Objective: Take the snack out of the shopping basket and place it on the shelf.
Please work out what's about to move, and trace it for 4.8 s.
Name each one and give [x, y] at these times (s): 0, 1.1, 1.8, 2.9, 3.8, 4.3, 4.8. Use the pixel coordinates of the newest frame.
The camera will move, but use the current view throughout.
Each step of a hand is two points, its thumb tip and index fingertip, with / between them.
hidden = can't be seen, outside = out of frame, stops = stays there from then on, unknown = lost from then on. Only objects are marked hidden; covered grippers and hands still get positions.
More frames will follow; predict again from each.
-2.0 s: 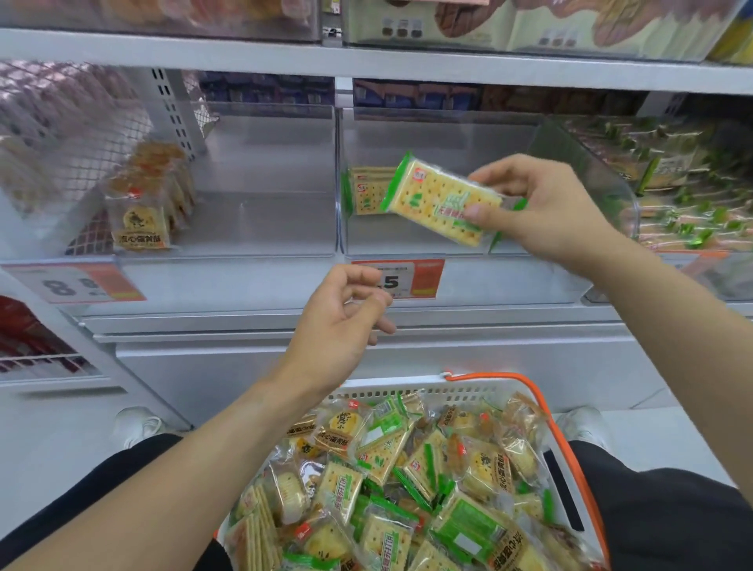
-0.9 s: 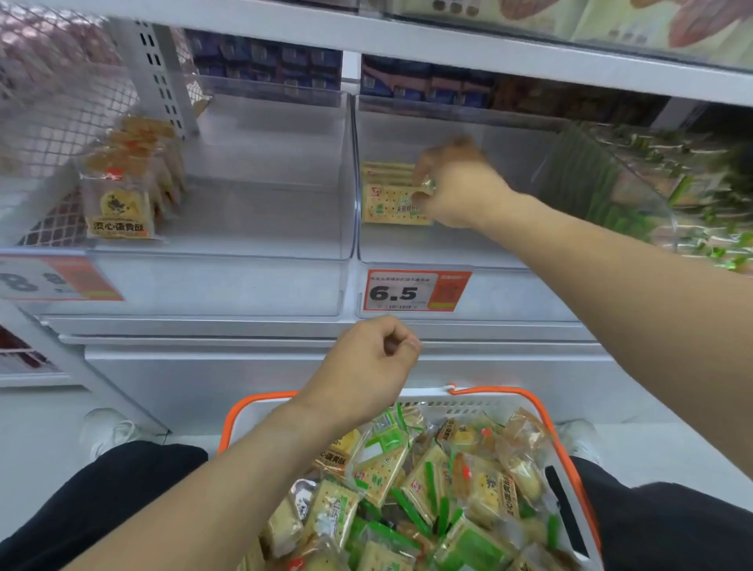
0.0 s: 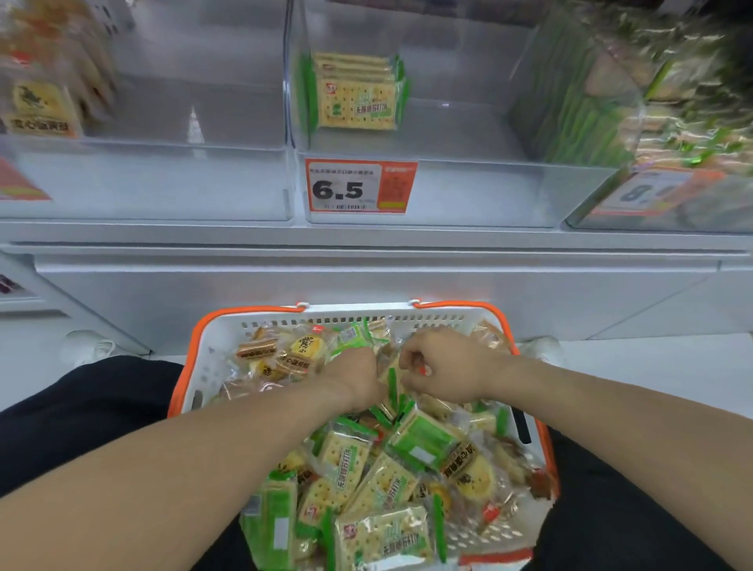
green-edged cracker packet: [392, 383] [379, 294] [360, 94] [360, 114] stops
yellow pastry in clear wrapper: [438, 387] [438, 387] [438, 387] [438, 387] [418, 316] [399, 326] [346, 259]
left hand: [384, 385]/[372, 383] [335, 250]/[337, 258] [314, 232]/[328, 245] [344, 298]/[346, 311] [418, 361]/[389, 335] [388, 367]/[416, 325] [324, 295]/[326, 260]
right hand: [402, 376]/[405, 368] [413, 290]/[398, 260] [386, 79]/[386, 70] [430, 140]/[451, 178] [396, 335]/[422, 306] [445, 290]/[433, 300] [388, 265]/[392, 235]

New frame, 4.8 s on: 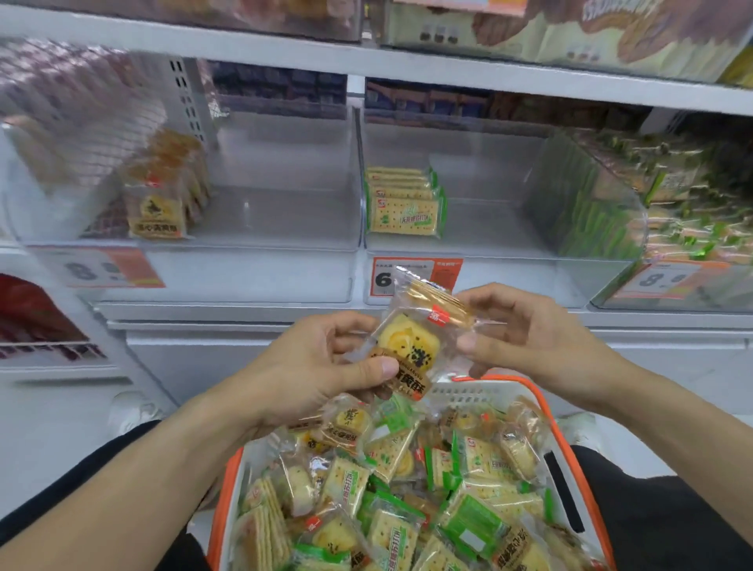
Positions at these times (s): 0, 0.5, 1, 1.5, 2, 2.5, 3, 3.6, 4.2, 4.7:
yellow pastry in clear wrapper: [412, 339] [191, 194] [150, 223] stops
green-edged cracker packet: [482, 459] [482, 459] [482, 459] [482, 459] [482, 459] [440, 414] [424, 389] [463, 262] [405, 218] [403, 223]
left hand: [395, 370]/[390, 339] [166, 258]/[175, 258] [243, 309]/[249, 322] [342, 396]/[328, 404] [397, 477]/[373, 473] [415, 426]/[403, 416] [419, 374]/[401, 368] [361, 294]/[380, 302] [334, 314]/[348, 322] [393, 367]/[402, 377]
right hand: [451, 345]/[447, 318] [208, 188]/[227, 182] [154, 215]/[182, 204] [356, 344]/[352, 343] [460, 470]/[442, 420] [432, 408]/[445, 386] [456, 303]/[434, 350] [496, 276]/[506, 258] [422, 220]/[433, 225] [473, 245]/[471, 243]

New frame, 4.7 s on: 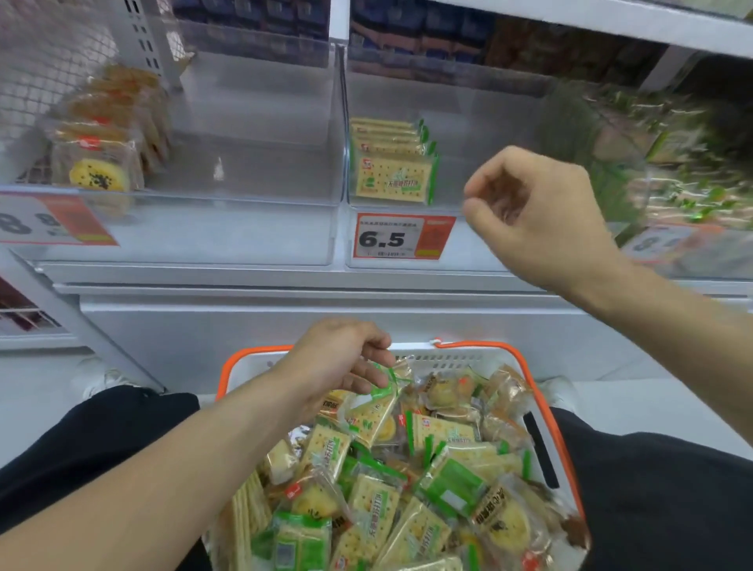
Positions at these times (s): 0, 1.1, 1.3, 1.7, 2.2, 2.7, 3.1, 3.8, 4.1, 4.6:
green-edged cracker packet: [468, 453] [467, 414] [470, 375] [467, 343] [479, 217] [393, 191] [384, 186] [395, 190] stops
left hand: [379, 335]/[389, 346] [435, 387]/[431, 392] [444, 366]/[419, 345] [437, 344]/[428, 335] [421, 265]/[393, 253] [395, 274]/[378, 260] [396, 276]/[379, 262] [418, 327]/[412, 324] [432, 358]/[423, 362] [433, 368]/[422, 374]
right hand: [471, 201]/[469, 199] [470, 421]/[477, 398] [468, 361]/[461, 357] [498, 337]/[475, 315] [516, 239]/[520, 218] [408, 181]/[402, 174] [400, 207]/[406, 166] [456, 216]/[477, 224] [489, 377]/[479, 350] [519, 383]/[490, 376]

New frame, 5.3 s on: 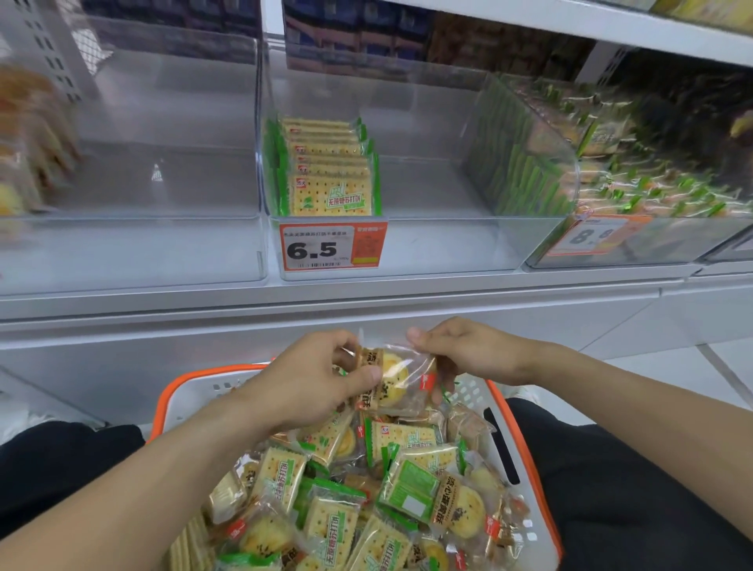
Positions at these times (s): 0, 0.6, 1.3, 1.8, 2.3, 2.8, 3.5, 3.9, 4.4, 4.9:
yellow pastry in clear wrapper: [395, 379] [401, 370] [144, 190] outside outside stops
green-edged cracker packet: [402, 439] [402, 439] [402, 439] [402, 439] [402, 439] [402, 439] [386, 400] [378, 376] [380, 318] [359, 192]
left hand: [385, 369]/[369, 363] [402, 419]/[383, 375] [216, 365]/[206, 329] [194, 346]/[193, 353] [260, 390]/[248, 394] [330, 452]/[305, 457] [353, 412]/[333, 364] [354, 373]/[337, 341] [350, 324]/[337, 295] [306, 319]/[314, 318]
right hand: [402, 331]/[414, 382] [428, 327]/[427, 324] [164, 203]/[179, 155] outside/[11, 182] [87, 190]/[79, 193] [418, 412]/[409, 415] [387, 387]/[387, 381] [399, 342]/[386, 335] [401, 329]/[391, 290] [376, 188]/[367, 170]

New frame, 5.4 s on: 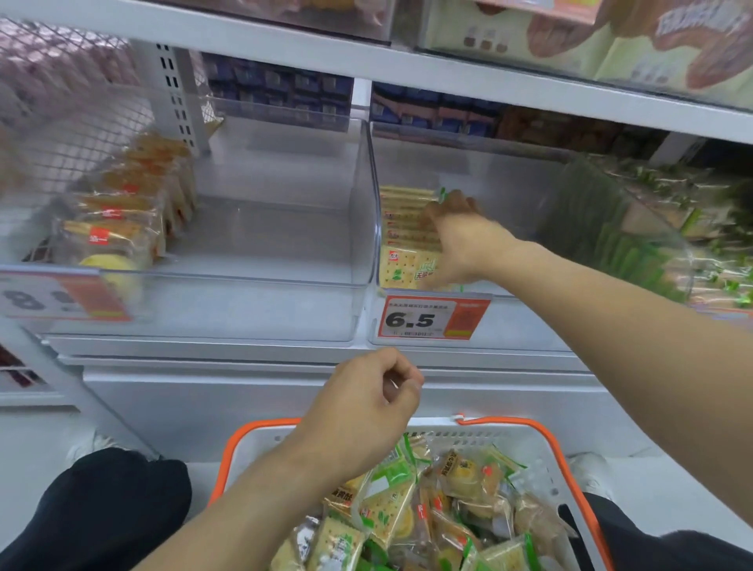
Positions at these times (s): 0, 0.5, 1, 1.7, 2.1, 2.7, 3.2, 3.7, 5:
green-edged cracker packet: hidden hidden hidden outside [460, 520] [450, 447] [459, 416] [451, 377] [423, 268]
left hand: [416, 375]/[422, 382] [417, 385]/[422, 395] [414, 393]/[417, 404] [452, 563]/[441, 563] [414, 451]/[405, 472] [406, 445]/[424, 427] [374, 382]/[359, 348] [423, 422]/[413, 383] [383, 424]/[397, 428]
right hand: [419, 290]/[423, 223] [407, 283]/[444, 220] [413, 229]/[462, 183] outside/[451, 542] [458, 505]/[448, 461] [472, 383]/[443, 415] [489, 433]/[464, 395] [474, 406]/[467, 369] [448, 285]/[483, 251]

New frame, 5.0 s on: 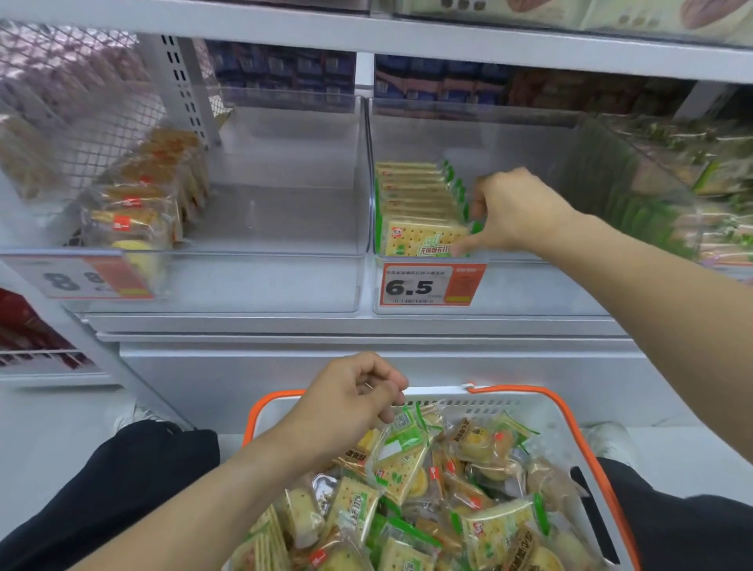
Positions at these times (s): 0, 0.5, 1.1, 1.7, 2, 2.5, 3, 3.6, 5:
yellow pastry in clear wrapper: [480, 440] [480, 440] [479, 442] [461, 457] [443, 444] [224, 294] [114, 240] [103, 255] [97, 266]
green-edged cracker packet: [406, 552] [406, 552] [406, 552] [406, 552] [406, 552] [406, 552] hidden hidden [432, 551]
left hand: [388, 387]/[401, 389] [422, 420]/[418, 430] [443, 435]/[439, 444] [452, 440]/[430, 404] [450, 440]/[437, 412] [147, 271]/[203, 296] [141, 301]/[145, 304] [166, 301]/[176, 313] [392, 525]/[396, 504]
right hand: [450, 255]/[484, 219] [496, 350]/[532, 368] [481, 449]/[494, 441] [511, 460]/[530, 429] [484, 429]/[473, 393] [271, 292]/[291, 282] [122, 239]/[150, 231] [94, 250]/[147, 260] [443, 519]/[456, 503]

